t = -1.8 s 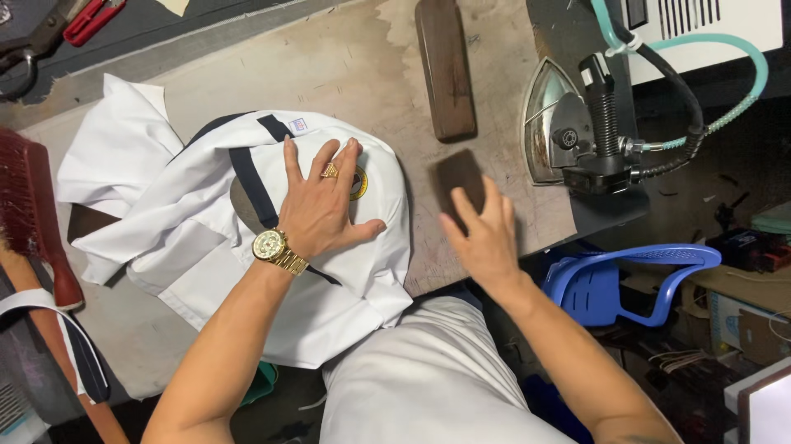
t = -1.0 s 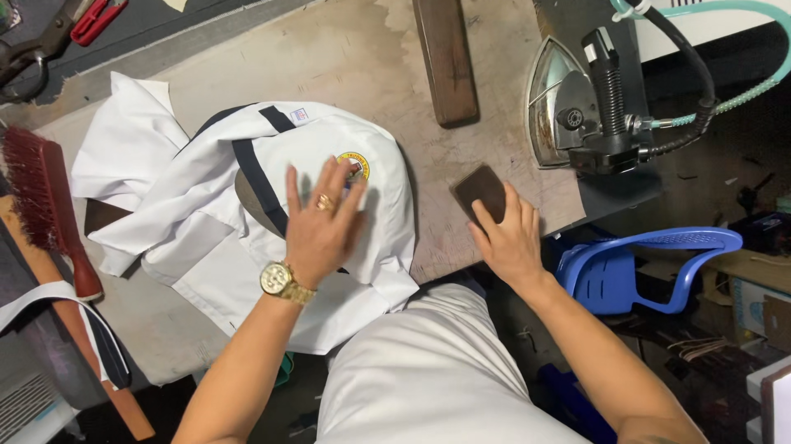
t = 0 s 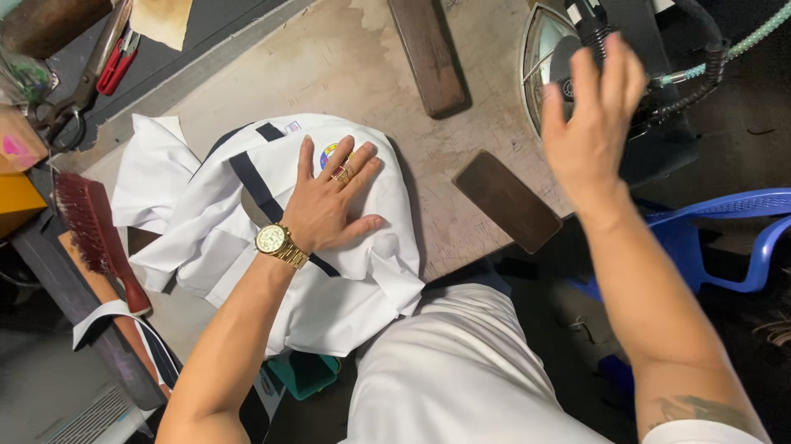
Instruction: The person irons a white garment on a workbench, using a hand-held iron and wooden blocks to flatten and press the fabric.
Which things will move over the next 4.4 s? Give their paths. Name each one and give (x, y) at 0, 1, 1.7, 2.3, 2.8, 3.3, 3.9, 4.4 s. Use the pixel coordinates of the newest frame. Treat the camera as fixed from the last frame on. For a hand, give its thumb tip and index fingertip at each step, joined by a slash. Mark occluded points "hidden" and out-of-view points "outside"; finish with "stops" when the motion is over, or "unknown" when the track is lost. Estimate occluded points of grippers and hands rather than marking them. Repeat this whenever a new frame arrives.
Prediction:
white shirt with navy trim: (284, 228) (280, 230) (274, 222) (270, 220) (260, 225) (283, 226) (275, 227) (221, 240)
steam iron: (575, 68) (430, 220) (504, 217) (585, 71) stops
short dark wooden block: (507, 202) (507, 202) (500, 195) (496, 191) (385, 210) (484, 178) (492, 182) (492, 182)
grey rounded pressing pad: (252, 210) (252, 210) (252, 210) (252, 210) (252, 210) (252, 210) (235, 229) hidden
left hand: (382, 222)/(379, 161) (377, 229)/(365, 143) (377, 234)/(365, 142) (376, 232)/(362, 141) (360, 245)/(345, 134) (248, 216)/(241, 203) (239, 228)/(260, 211) (63, 301)/(109, 239)
right hand: (550, 83)/(576, 56) (421, 211)/(437, 207) (482, 189)/(515, 193) (465, 204)/(483, 170) (358, 231)/(359, 206) (455, 182)/(461, 164) (389, 277)/(417, 278) (351, 206)/(349, 181)

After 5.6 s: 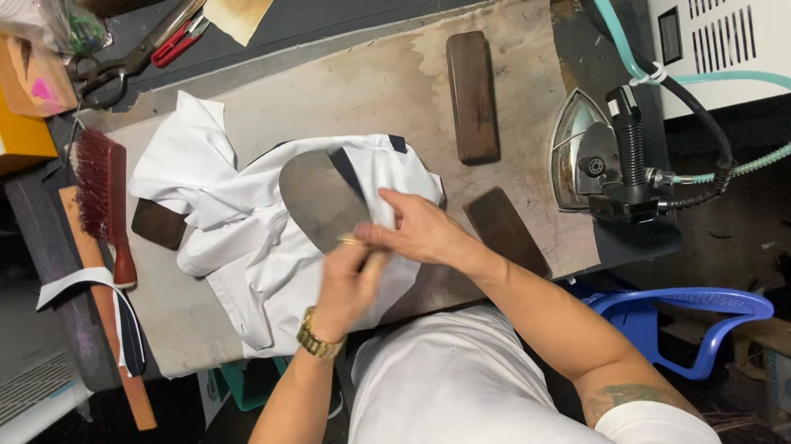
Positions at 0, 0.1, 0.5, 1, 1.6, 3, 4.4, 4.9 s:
white shirt with navy trim: (278, 234) (275, 239) (272, 246) (300, 226) (307, 218) (297, 230) (310, 225) (325, 222)
grey rounded pressing pad: (324, 197) (324, 197) (324, 197) (324, 197) (324, 197) (324, 197) (296, 187) (299, 201)
left hand: (385, 252)/(392, 250) (405, 255)/(413, 248) (390, 149)/(413, 145) (341, 235)/(325, 213) (284, 217)/(278, 214) (371, 210)/(384, 180) (305, 182)/(292, 176) (283, 201)/(293, 191)
right hand: (355, 232)/(382, 196) (399, 201)/(397, 193) (395, 216)/(388, 196) (396, 195)/(386, 181) (415, 205)/(414, 191) (385, 240)/(394, 179) (414, 227)/(436, 183) (431, 258)/(435, 232)

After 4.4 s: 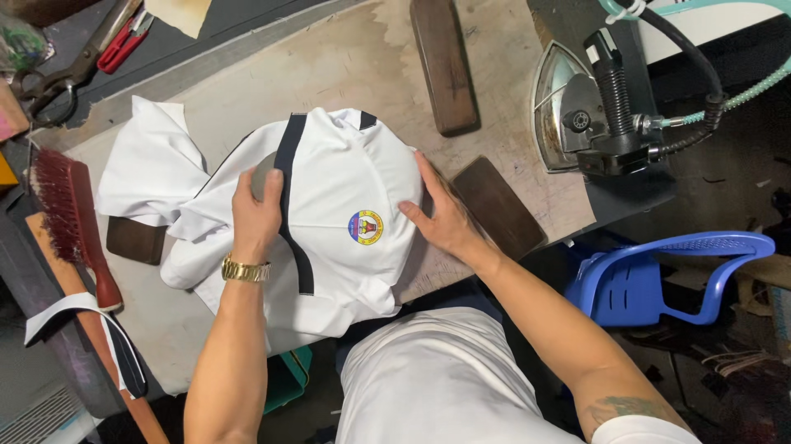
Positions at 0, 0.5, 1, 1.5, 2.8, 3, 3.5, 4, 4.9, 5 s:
white shirt with navy trim: (290, 216) (306, 211) (302, 218) (193, 265) (301, 192) (291, 196) (287, 202) (289, 196) (290, 190) (289, 187)
grey rounded pressing pad: (265, 176) (273, 191) (266, 213) hidden (275, 172) stops
left hand: (279, 172)/(265, 168) (258, 194)/(267, 183) (251, 217)/(263, 200) (64, 319)/(95, 268) (322, 231)/(305, 234) (286, 221)/(286, 227) (386, 189)/(384, 156) (382, 186)/(393, 167) (375, 170)/(366, 133) (381, 166)/(390, 144)
right hand: (400, 204)/(417, 155) (422, 234)/(424, 207) (421, 171)/(409, 177) (290, 255)/(269, 192) (415, 191)/(415, 180) (406, 197)/(406, 182) (396, 210)/(392, 143) (393, 223)/(391, 143) (392, 191)/(384, 111) (394, 199)/(380, 111)

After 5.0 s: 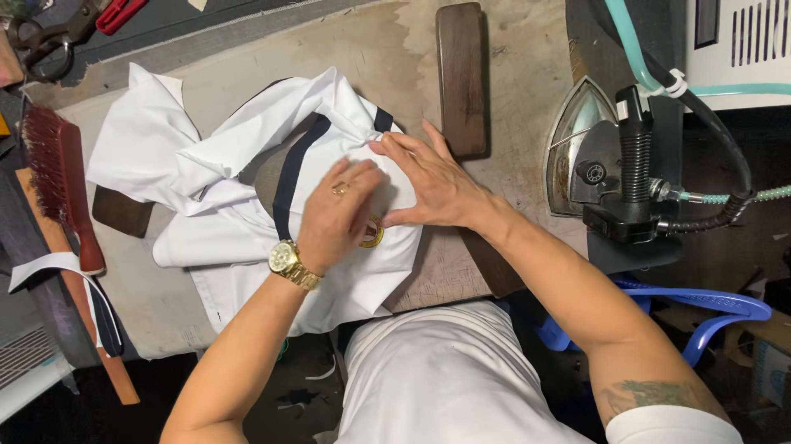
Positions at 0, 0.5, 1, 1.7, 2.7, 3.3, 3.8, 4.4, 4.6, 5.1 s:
white shirt with navy trim: (272, 203) (269, 203) (261, 209) (239, 223) (252, 214) (257, 214) (253, 217) (258, 219) (275, 212) (289, 226)
steam iron: (602, 163) (602, 163) (608, 162) (441, 230) (438, 211) (598, 164) stops
short dark wooden block: (491, 257) (491, 257) (491, 257) (491, 257) (491, 257) (491, 257) (412, 230) (480, 240) (511, 245) (505, 257)
left hand: (373, 193)/(384, 174) (393, 230)/(384, 160) (388, 240)/(377, 156) (390, 253)/(375, 153) (389, 253)/(369, 151) (388, 250)/(367, 151) (387, 257)/(369, 150) (382, 241)/(355, 150) (274, 181)/(271, 174) (331, 263)/(331, 264)
right hand: (381, 228)/(380, 137) (564, 177)/(602, 158) (606, 154)/(652, 121) (415, 230)/(446, 227) (428, 201)/(458, 208) (611, 150)/(653, 123) (393, 246)/(398, 225) (461, 248)/(467, 230) (481, 229)/(488, 213) (416, 118)/(411, 103)

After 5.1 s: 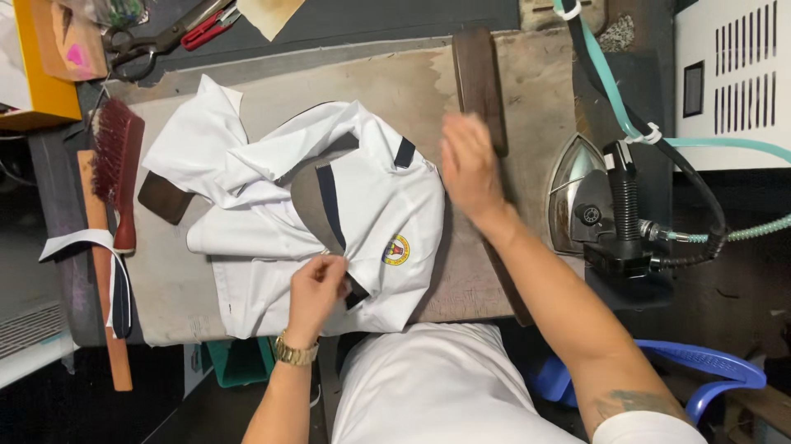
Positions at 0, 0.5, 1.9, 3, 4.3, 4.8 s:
white shirt with navy trim: (315, 222) (312, 213) (282, 237) (264, 211) (317, 233) (333, 232)
grey rounded pressing pad: (311, 197) (306, 194) (281, 156) hidden (292, 152) (292, 152)
left hand: (347, 262)/(346, 264) (318, 196)/(326, 187) (264, 164)/(299, 173) (235, 149)/(233, 154) (280, 175)/(277, 172) (315, 296)/(321, 280)
right hand: (442, 140)/(439, 126) (365, 229)/(367, 207) (416, 216)/(441, 209) (340, 163)/(340, 154) (454, 117)/(464, 116) (443, 185)/(436, 184)

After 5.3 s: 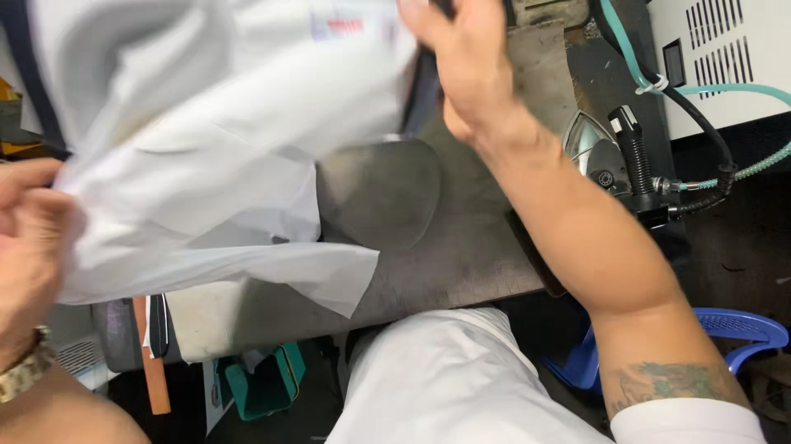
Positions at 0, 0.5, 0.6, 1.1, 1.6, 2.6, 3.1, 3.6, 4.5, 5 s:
white shirt with navy trim: (216, 136) (340, 197) (341, 195) (366, 218) (392, 197) (393, 210) (394, 188) (393, 184) (364, 185) (362, 186)
long brown wooden block: (487, 82) (487, 82) (487, 82) (487, 82) (486, 79) (491, 86) (484, 70) (461, 180) stops
left hand: (55, 192)/(67, 171) (365, 270)/(345, 251) (338, 262)/(325, 256) (307, 232)/(306, 221) (370, 176)/(372, 170) (450, 121)/(447, 107) (414, 114)/(421, 111) (388, 181)/(388, 155) (338, 196)/(318, 189) (326, 203)/(322, 187)
right hand: (395, 0)/outside (437, 162)/(438, 179) (456, 153)/(454, 174) (475, 178)/(471, 192) (468, 113)/(494, 89) (472, 225)/(483, 208) (461, 104)/(495, 78) (442, 207)/(459, 185) (397, 205)/(414, 184) (393, 207)/(411, 180)

